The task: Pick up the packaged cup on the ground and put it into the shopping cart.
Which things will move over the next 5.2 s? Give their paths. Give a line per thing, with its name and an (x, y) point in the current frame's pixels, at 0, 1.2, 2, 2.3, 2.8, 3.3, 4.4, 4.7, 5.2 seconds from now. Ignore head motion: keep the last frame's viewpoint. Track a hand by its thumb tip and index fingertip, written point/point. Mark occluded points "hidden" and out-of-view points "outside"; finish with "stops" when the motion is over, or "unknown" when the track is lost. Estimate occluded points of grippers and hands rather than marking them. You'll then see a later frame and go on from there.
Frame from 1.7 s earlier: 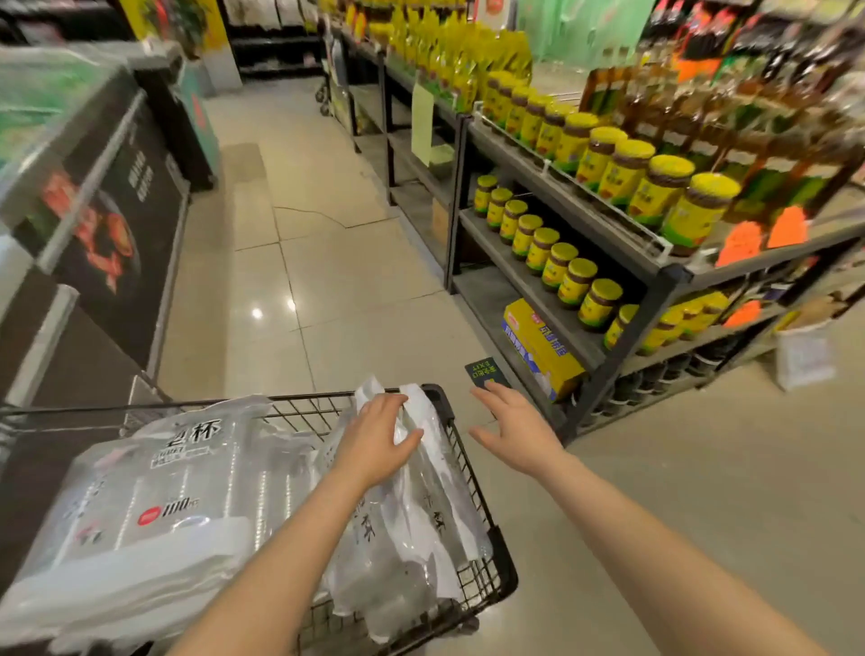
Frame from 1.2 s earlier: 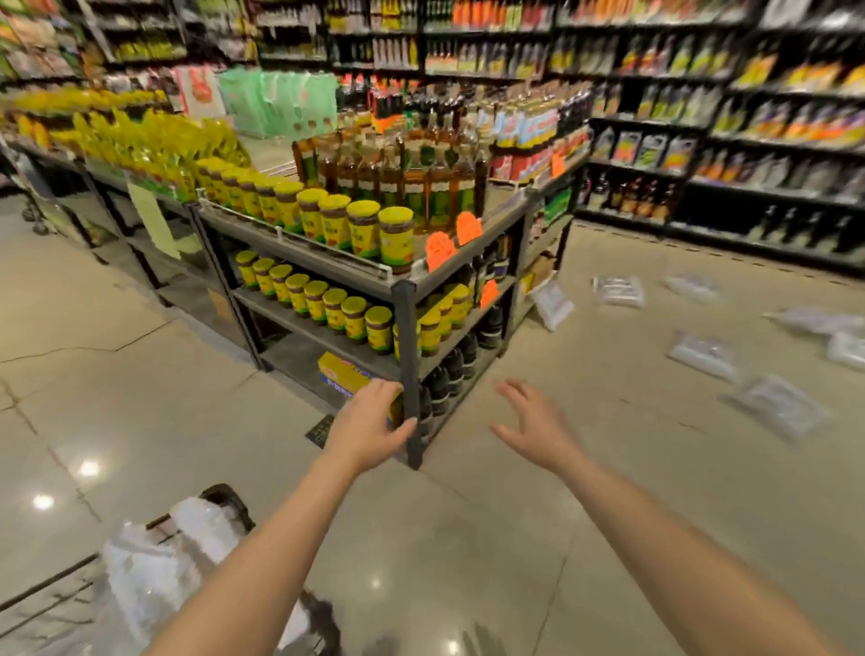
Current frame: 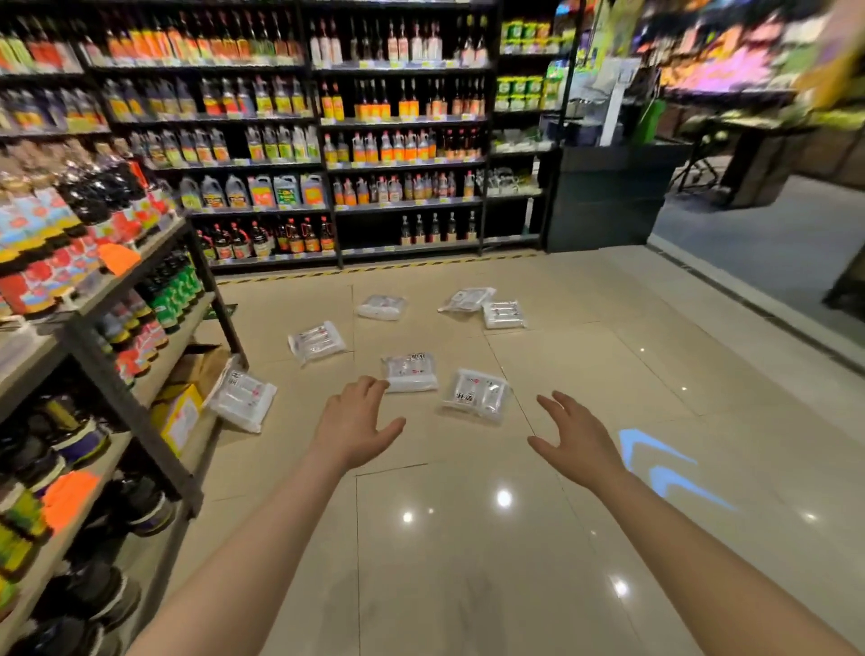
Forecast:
clear pack of plastic cups: (477, 394) (477, 394) (477, 394) (477, 394) (478, 391) (478, 304) (435, 286) (420, 352) (411, 536)
left hand: (405, 418)/(385, 381) (485, 276)/(474, 271) (467, 294)/(457, 291) (467, 347)/(457, 343) (468, 384)/(456, 370) (467, 300)/(453, 285) (423, 285)/(394, 270) (417, 351)/(378, 349) (447, 535)/(410, 619)
right hand: (531, 437)/(541, 395) (551, 285)/(559, 272) (522, 298)/(526, 292) (507, 346)/(514, 340) (492, 384)/(500, 378) (495, 298)/(503, 291) (431, 259)/(411, 244) (410, 315)/(377, 300) (369, 481)/(299, 479)

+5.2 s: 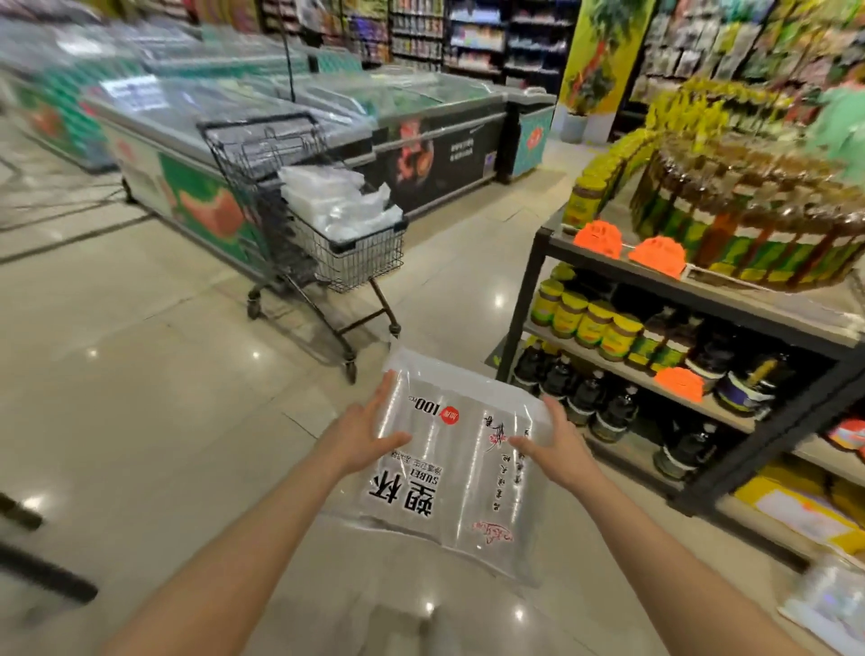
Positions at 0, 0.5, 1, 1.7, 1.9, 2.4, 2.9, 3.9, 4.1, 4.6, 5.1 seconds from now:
clear pack of plastic cups: (453, 463) (374, 319) (304, 245) (269, 199) (268, 181) (284, 158) (268, 174) (257, 166) (249, 160) (260, 155) (247, 149)
left hand: (417, 436)/(396, 367) (341, 293)/(314, 252) (276, 228)/(252, 188) (250, 180)/(235, 153) (251, 162)/(237, 138) (268, 139)/(266, 123) (253, 156)/(260, 144) (229, 170)/(245, 167) (232, 152)/(243, 155) (250, 140)/(261, 139) (238, 132)/(247, 136)
right hand: (509, 438)/(544, 396) (412, 289)/(432, 262) (338, 226)/(359, 208) (299, 187)/(319, 177) (297, 169)/(315, 160) (311, 152)/(327, 147) (293, 171)/(310, 167) (251, 185)/(260, 178) (255, 170)/(262, 175) (272, 146)/(278, 151) (259, 141)/(264, 147)

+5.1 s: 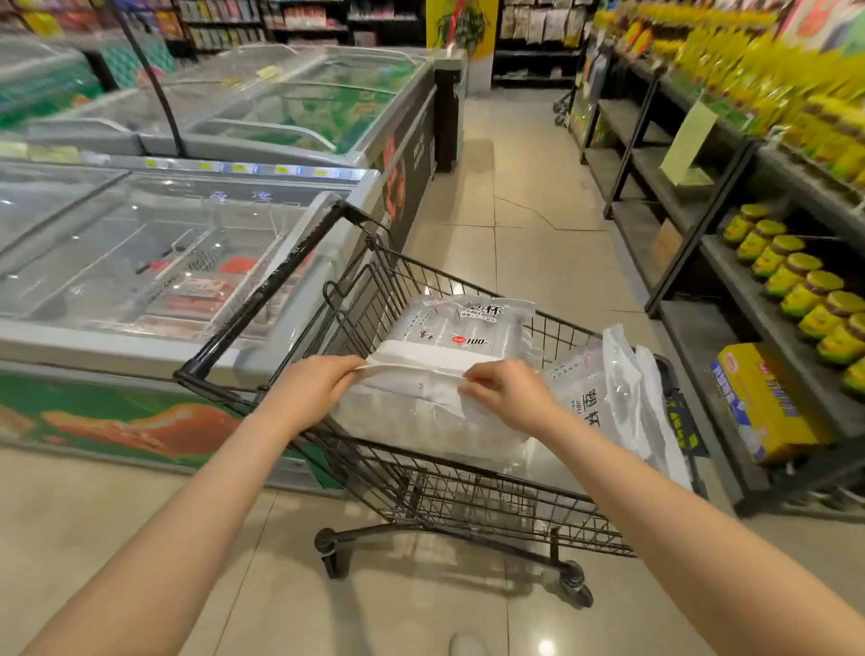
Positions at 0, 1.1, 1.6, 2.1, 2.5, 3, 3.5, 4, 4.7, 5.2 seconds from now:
clear pack of plastic cups: (422, 413) (440, 447) stops
left hand: (355, 371)/(369, 363) (440, 401)/(438, 364) (682, 527)/(684, 463) outside unknown
right hand: (461, 386)/(463, 389) (507, 420)/(510, 385) outside unknown

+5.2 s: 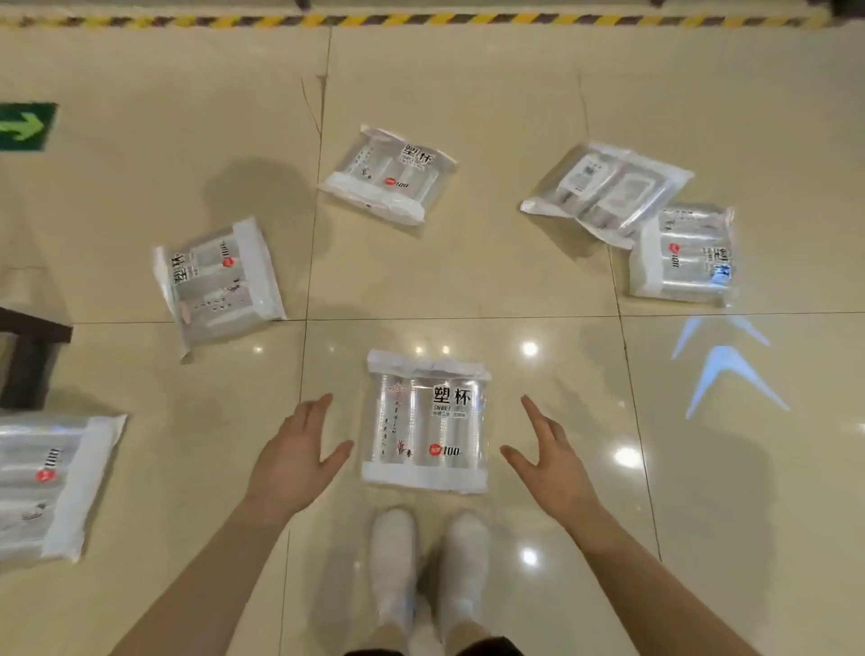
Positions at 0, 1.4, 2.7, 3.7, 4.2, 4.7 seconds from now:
clear pack of plastic cups: (427, 422) (279, 353) hidden hidden hidden hidden
left hand: (350, 438)/(328, 396) (37, 387)/outside unknown
right hand: (507, 445)/(529, 393) (380, 259)/(414, 125) unknown

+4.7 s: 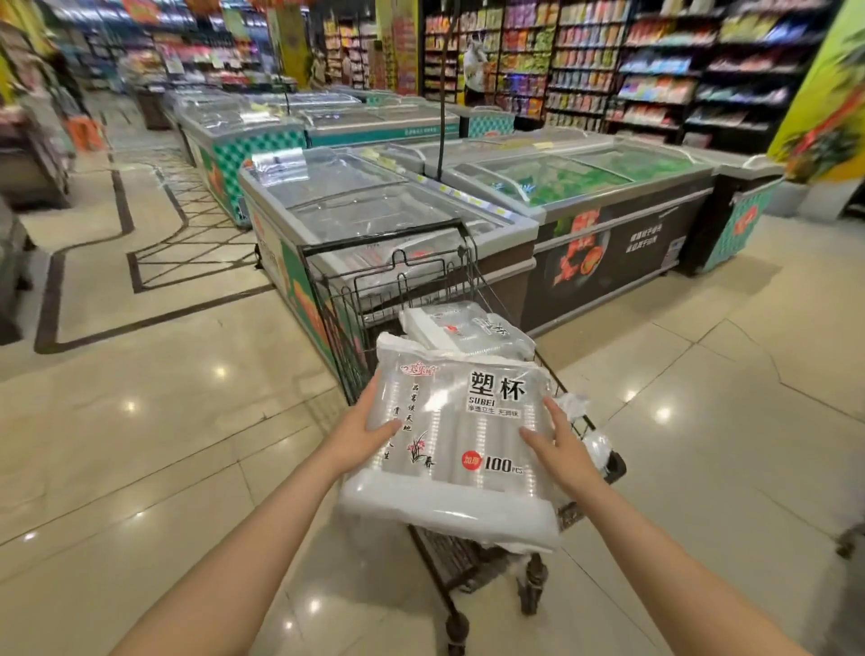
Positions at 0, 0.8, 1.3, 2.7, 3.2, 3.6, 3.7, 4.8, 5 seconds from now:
clear pack of plastic cups: (456, 441) (435, 340) (407, 349) hidden hidden hidden hidden hidden hidden
left hand: (404, 423)/(383, 369) (394, 322)/(401, 275) (389, 326)/(403, 292) unknown
right hand: (518, 425)/(543, 392) (447, 346)/(493, 321) (406, 368)/(437, 359) unknown

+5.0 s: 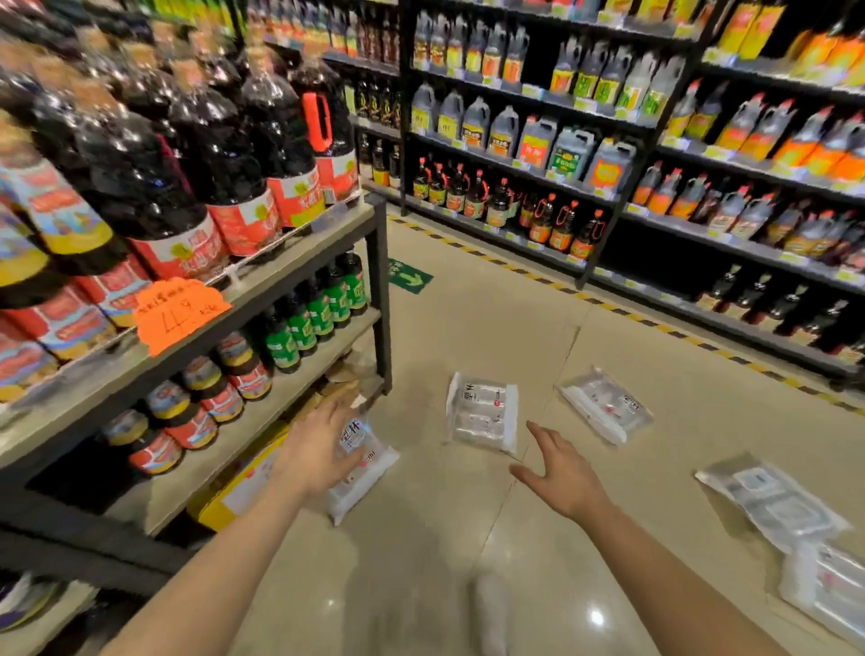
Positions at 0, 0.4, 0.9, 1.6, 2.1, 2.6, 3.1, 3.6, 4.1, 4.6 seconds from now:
clear pack of plastic cups: (354, 463) (354, 463) (354, 463) (348, 457) (336, 446) (221, 590) outside hidden hidden hidden
left hand: (366, 449)/(353, 409) (327, 446)/(296, 436) (321, 471)/(291, 466) (335, 476)/(299, 481) (315, 474)/(272, 510) outside unknown
right hand: (512, 462)/(531, 418) (444, 390)/(442, 356) (393, 421)/(388, 399) (366, 438)/(363, 412) (358, 406)/(348, 379) (242, 509)/(210, 475) outside unknown

